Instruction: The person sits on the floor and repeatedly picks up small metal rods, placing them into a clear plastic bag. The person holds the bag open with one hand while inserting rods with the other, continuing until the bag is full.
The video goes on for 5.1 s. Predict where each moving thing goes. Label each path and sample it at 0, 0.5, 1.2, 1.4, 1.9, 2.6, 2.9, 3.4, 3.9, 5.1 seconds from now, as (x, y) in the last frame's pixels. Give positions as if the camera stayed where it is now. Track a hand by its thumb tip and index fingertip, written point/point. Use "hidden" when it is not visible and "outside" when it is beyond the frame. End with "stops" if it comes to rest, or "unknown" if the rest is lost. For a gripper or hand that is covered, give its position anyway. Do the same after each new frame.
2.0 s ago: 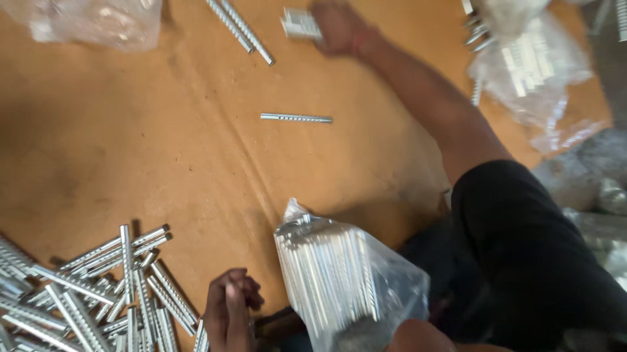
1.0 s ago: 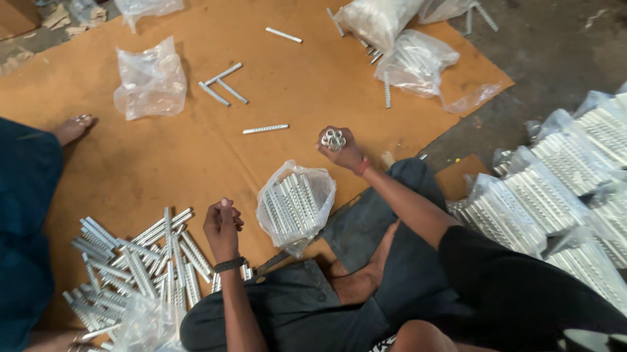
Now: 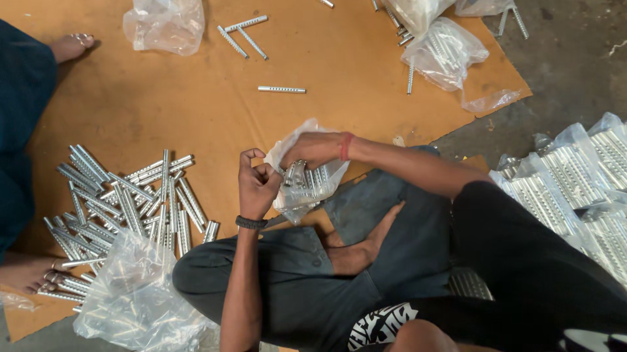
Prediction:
bunch of metal rods: hidden hidden (250, 37) (250, 42) (249, 57) (357, 88) (352, 75) (370, 82) (361, 102) (317, 169)
left hand: (279, 171)/(264, 157) (259, 162)/(252, 159) (221, 165)/(235, 168) (223, 173)/(237, 174) (222, 160)/(235, 164) (224, 149)/(232, 156) (225, 149)/(233, 156) (224, 149)/(234, 156) (226, 149)/(235, 157) (282, 170)/(270, 158)
right hand: (307, 169)/(290, 169) (321, 170)/(293, 161) (256, 43)/(262, 39) (253, 52)/(258, 51) (247, 63)/(252, 49) (340, 89)/(346, 86) (344, 81)/(350, 79) (354, 89)/(361, 87) (345, 106)/(352, 103) (317, 186)/(309, 180)

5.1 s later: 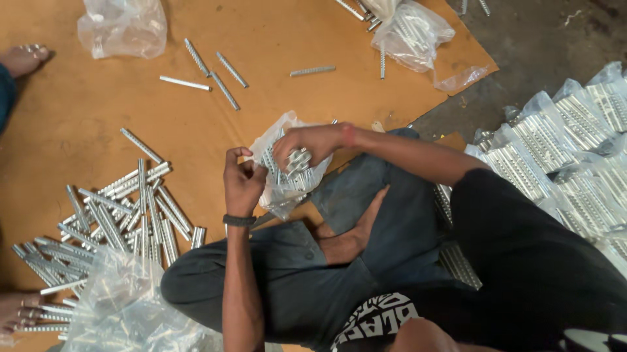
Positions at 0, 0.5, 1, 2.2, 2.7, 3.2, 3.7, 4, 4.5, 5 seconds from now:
bunch of metal rods: hidden hidden (330, 108) (203, 68) (206, 91) (324, 101) (343, 118) (337, 145) (350, 74) (343, 131)
left hand: (263, 166)/(250, 154) (258, 168)/(251, 162) (218, 147)/(230, 155) (225, 148)/(236, 154) (231, 152)/(239, 158) (243, 150)/(248, 161) (234, 147)/(242, 158) (234, 150)/(241, 159) (235, 148)/(241, 160) (265, 161)/(253, 160)
right hand: (300, 177)/(291, 172) (312, 139)/(298, 132) (316, 121)/(318, 107) (187, 65)/(194, 61) (209, 96)/(212, 88) (312, 110)/(312, 107) (326, 117)/(330, 111) (322, 140)/(326, 129) (335, 88)/(345, 83) (309, 145)/(317, 134)

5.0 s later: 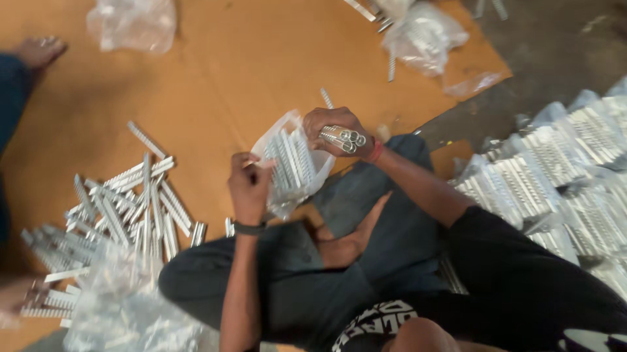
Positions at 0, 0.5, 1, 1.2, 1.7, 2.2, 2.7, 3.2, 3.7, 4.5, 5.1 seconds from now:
bunch of metal rods: (343, 139) (290, 164) hidden hidden hidden hidden hidden hidden hidden hidden hidden
bunch of metal rods: hidden hidden hidden hidden hidden (398, 83) (356, 85) (361, 81) (364, 82) (342, 134) (284, 169)
left hand: (266, 163)/(253, 162) (271, 176)/(260, 165) (268, 176)/(257, 166) (232, 163)/(232, 160) (215, 162)/(220, 165) (215, 160)/(221, 165) (219, 153)/(227, 161) (221, 152)/(230, 161) (223, 152)/(232, 162) (271, 168)/(255, 160) (258, 165)/(253, 162)
right hand: (308, 152)/(317, 140) (285, 151)/(282, 150) (323, 120)/(312, 118) (385, 64)/(385, 65) unknown

